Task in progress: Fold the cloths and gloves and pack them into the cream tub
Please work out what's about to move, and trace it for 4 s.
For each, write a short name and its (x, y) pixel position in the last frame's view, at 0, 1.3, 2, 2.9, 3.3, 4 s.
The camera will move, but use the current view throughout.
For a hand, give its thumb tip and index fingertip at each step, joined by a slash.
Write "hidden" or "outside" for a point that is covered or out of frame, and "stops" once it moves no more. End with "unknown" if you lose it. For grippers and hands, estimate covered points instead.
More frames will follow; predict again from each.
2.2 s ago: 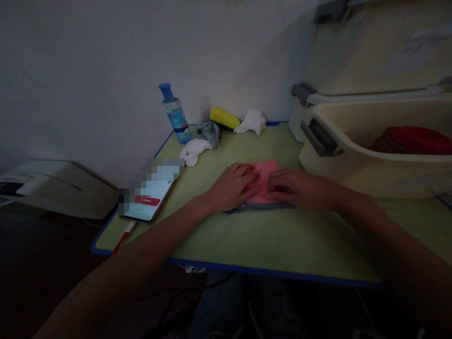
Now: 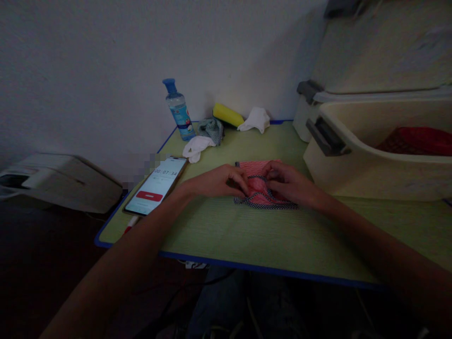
left hand: (244, 196)/(249, 199) (250, 194)/(261, 197) (252, 193)/(251, 178) (242, 194)/(244, 194) (247, 197)/(242, 193) (253, 182)/(250, 182)
right hand: (264, 184)/(266, 179) (272, 179)/(271, 169) (257, 192)/(263, 180) (252, 204)/(257, 210) (252, 204)/(254, 209) (259, 189)/(256, 195)

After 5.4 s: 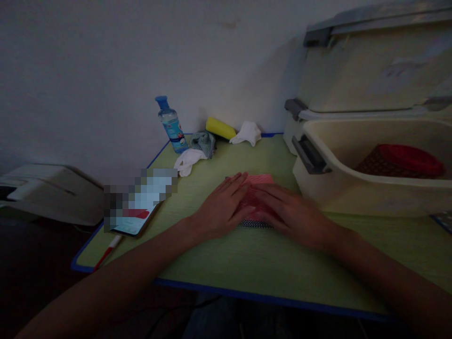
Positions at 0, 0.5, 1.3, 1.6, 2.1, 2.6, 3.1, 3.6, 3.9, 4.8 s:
left hand: (254, 206)/(250, 183) (259, 237)/(256, 198) (240, 209)/(250, 206) (245, 208)/(241, 216) (243, 198)/(233, 207) (238, 191)/(240, 191) (236, 192)/(240, 193) (235, 191)/(238, 193) (232, 193)/(240, 191) (254, 221)/(248, 188)
right hand: (256, 211)/(247, 196) (278, 224)/(264, 223) (275, 205)/(265, 207) (267, 204)/(264, 207) (268, 194)/(274, 204) (266, 194)/(264, 195) (267, 195)/(267, 194) (266, 195)/(259, 195) (252, 207)/(246, 191) (259, 215)/(249, 187)

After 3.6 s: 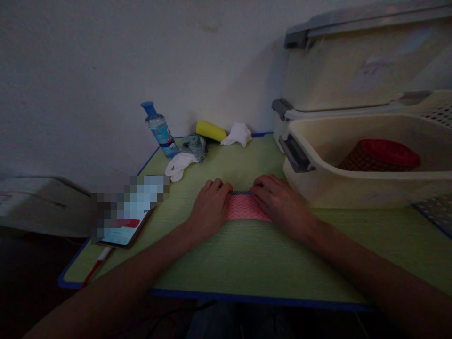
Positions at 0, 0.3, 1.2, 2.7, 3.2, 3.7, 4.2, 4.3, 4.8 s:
pink cloth with checkered trim: (244, 206) (242, 206) (243, 206) (239, 187) (238, 186) (241, 180) (244, 179) (244, 183) (241, 190)
left hand: (227, 193)/(231, 194) (224, 195)/(232, 193) (246, 222)/(240, 189) (219, 172)/(217, 187) (216, 172)/(213, 185) (239, 193)/(226, 184) (243, 194)/(231, 190) (239, 189)/(232, 190) (239, 189)/(234, 191)
right hand: (257, 195)/(251, 195) (244, 208)/(238, 192) (251, 216)/(240, 188) (256, 180)/(257, 186) (257, 179)/(257, 186) (262, 172)/(262, 175) (250, 185)/(247, 180) (251, 185)/(245, 181) (247, 188)/(259, 183)

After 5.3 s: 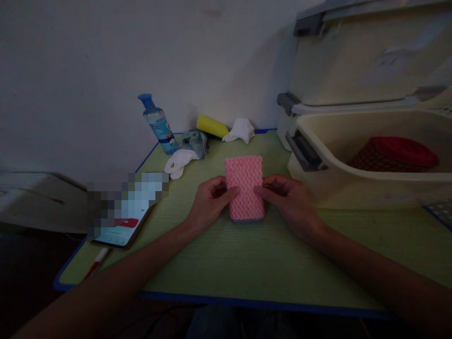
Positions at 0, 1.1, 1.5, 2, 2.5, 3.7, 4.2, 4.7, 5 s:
left hand: (243, 188)/(235, 191) (244, 188)/(236, 186) (240, 186)/(229, 181) (237, 187)/(240, 186) (246, 195)/(244, 181) (247, 210)/(236, 159) (250, 210)/(237, 160) (251, 210)/(241, 160) (252, 208)/(236, 155)
right hand: (253, 189)/(259, 187) (253, 191)/(257, 188) (254, 189)/(260, 187) (255, 189)/(254, 191) (250, 200)/(252, 181) (253, 215)/(247, 164) (253, 217)/(249, 160) (251, 216)/(251, 160) (249, 215)/(251, 157)

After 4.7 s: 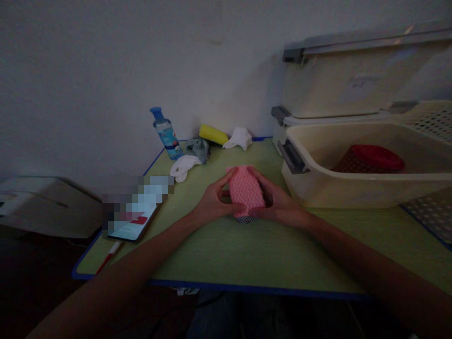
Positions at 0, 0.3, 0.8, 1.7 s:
pink cloth with checkered trim: (246, 192) (244, 189) (301, 164) (426, 127)
cream tub with gray latches: (364, 168) (364, 168) (364, 168) (345, 176)
left hand: (248, 207)/(239, 164) (248, 205)/(235, 160) (242, 185)/(234, 160) (373, 189)/(320, 182)
right hand: (247, 213)/(248, 165) (246, 212)/(247, 162) (297, 209)/(289, 113) (420, 153)/(437, 82)

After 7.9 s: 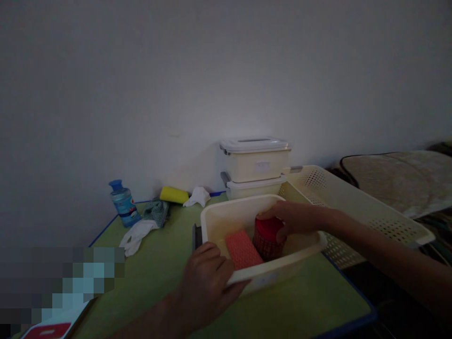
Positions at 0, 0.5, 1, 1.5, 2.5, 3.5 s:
white lid with gray handle: (256, 142) (256, 142) (257, 141) (258, 140) (267, 147) (260, 223)
left hand: (247, 272)/(231, 280) (233, 171)/(220, 145) (237, 146)/(228, 147) (238, 147)/(234, 150) (226, 183)/(202, 147) (221, 265)/(202, 229)
right hand: (279, 238)/(259, 225) (284, 159)/(281, 160) unknown

